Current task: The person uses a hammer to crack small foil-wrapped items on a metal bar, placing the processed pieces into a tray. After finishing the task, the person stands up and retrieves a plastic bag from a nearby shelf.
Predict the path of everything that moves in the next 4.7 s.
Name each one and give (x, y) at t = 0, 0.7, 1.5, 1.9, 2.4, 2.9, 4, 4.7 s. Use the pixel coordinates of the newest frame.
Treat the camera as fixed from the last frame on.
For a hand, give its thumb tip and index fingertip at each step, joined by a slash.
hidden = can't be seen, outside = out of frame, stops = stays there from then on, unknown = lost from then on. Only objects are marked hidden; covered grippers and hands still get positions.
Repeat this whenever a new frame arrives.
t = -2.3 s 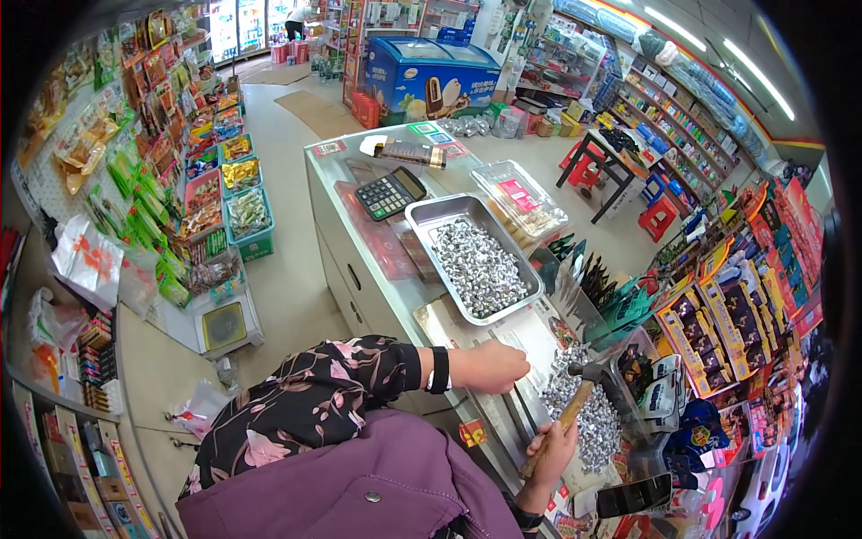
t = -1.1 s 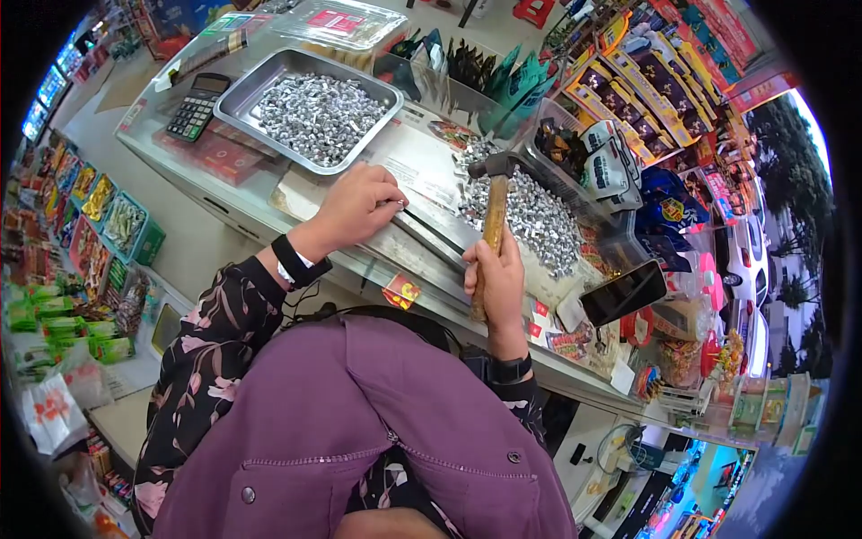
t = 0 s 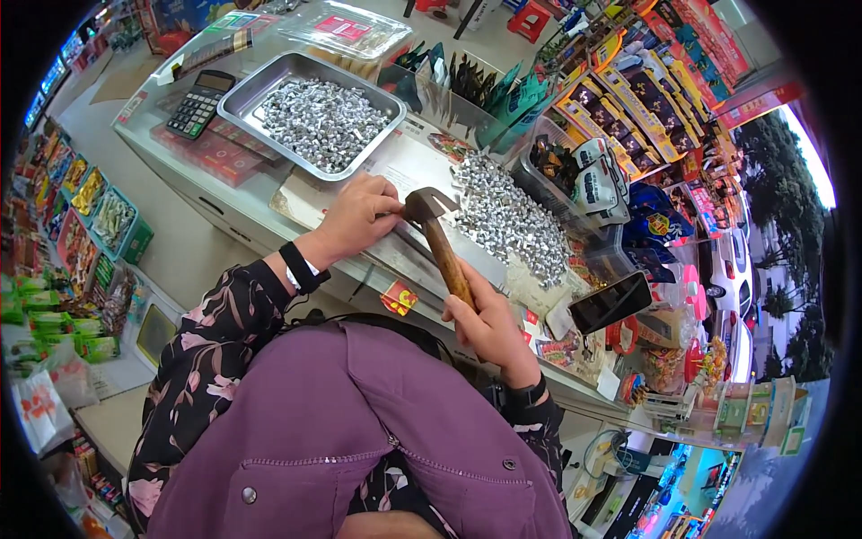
claw hammer with wooden handle: (442, 249) (439, 248) (435, 247) (440, 246) (445, 243) (499, 240) stops
left hand: (398, 219)/(396, 212) (392, 219)/(398, 208) (373, 195)/(390, 182) (373, 193)/(390, 181) (383, 185)/(395, 175) (400, 198)/(397, 193) (443, 190)/(442, 187) (398, 221)/(397, 214)

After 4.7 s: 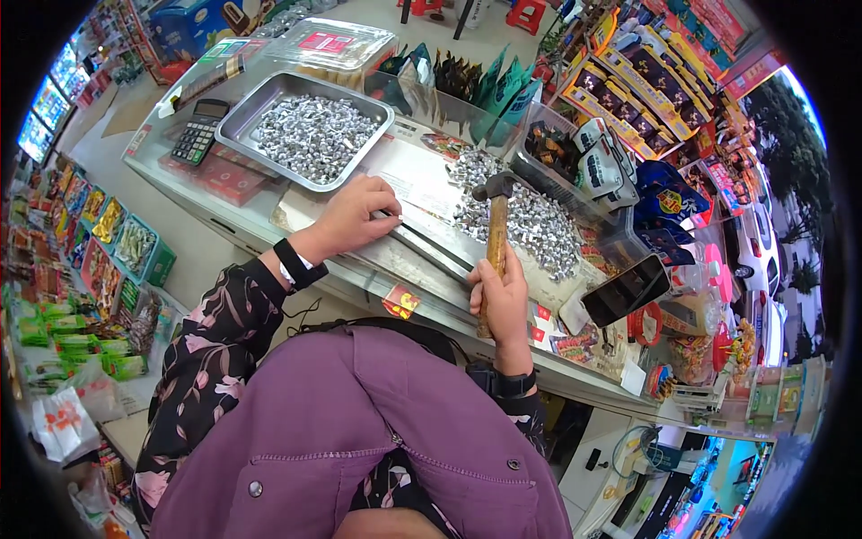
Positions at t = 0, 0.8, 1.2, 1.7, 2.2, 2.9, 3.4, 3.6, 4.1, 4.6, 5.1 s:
claw hammer with wooden handle: (497, 236) (446, 245) (445, 247) (443, 250) (439, 254) (444, 250) (455, 249) (477, 235) (483, 233) (479, 234) (500, 240)
left hand: (393, 223)/(391, 217) (396, 226)/(394, 220) (395, 223)/(395, 219) (374, 203)/(378, 198) (368, 195)/(373, 193) (371, 194)/(379, 190) (378, 196)/(383, 192) (391, 212)/(393, 207) (414, 223)/(413, 216) (332, 130)/(331, 121) (408, 184)/(412, 175)
right hand: (484, 261)/(495, 237) (457, 299)/(457, 255) unknown

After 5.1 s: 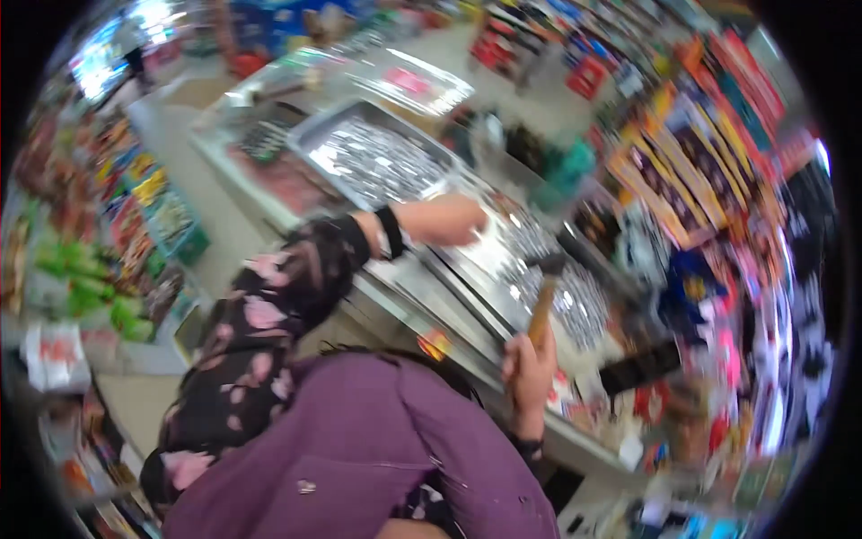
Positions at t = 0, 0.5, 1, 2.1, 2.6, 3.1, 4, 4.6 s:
claw hammer with wooden handle: (541, 310) (548, 324) (548, 324) (550, 323) (528, 302) (504, 306) (496, 312) (490, 308)
small silver metal piece: hidden hidden hidden hidden (452, 249) (461, 273) (462, 277) hidden
left hand: (472, 240)/(476, 232) (505, 267)/(505, 264) (498, 259)/(500, 256) (495, 250)/(495, 249) (449, 254)/(451, 247) (454, 276)/(454, 271) (456, 277)/(456, 271) (441, 253)/(444, 250)
right hand: (523, 340)/(538, 315) (528, 351)/(547, 328) (530, 351)/(547, 328) (533, 348)/(549, 326) (513, 339)/(531, 307) (495, 354)/(509, 310) (497, 355)/(502, 319) (491, 353)/(498, 319)

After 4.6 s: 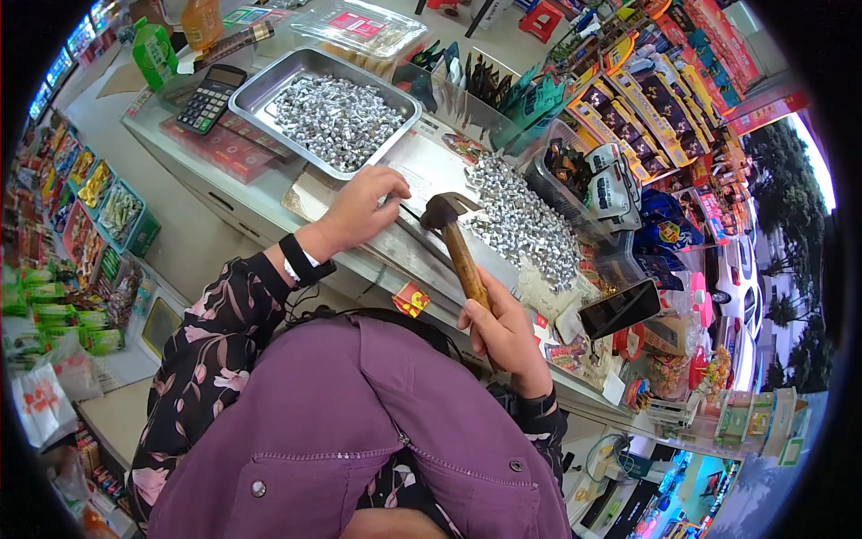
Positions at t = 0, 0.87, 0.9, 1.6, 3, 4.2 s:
claw hammer with wooden handle: (461, 257) (487, 234) (487, 235) (490, 209) hidden hidden
left hand: (398, 204)/(402, 200) (382, 131)/(378, 119) (373, 119)/(369, 105) (250, 168)/(251, 152) (70, 412)/(70, 417) (68, 385)/(67, 383)
right hand: (469, 305)/(470, 267) (484, 263)/(491, 236) (484, 262)/(490, 236) (490, 239)/(505, 210) (178, 180)/(170, 159) (83, 233)/(79, 225)

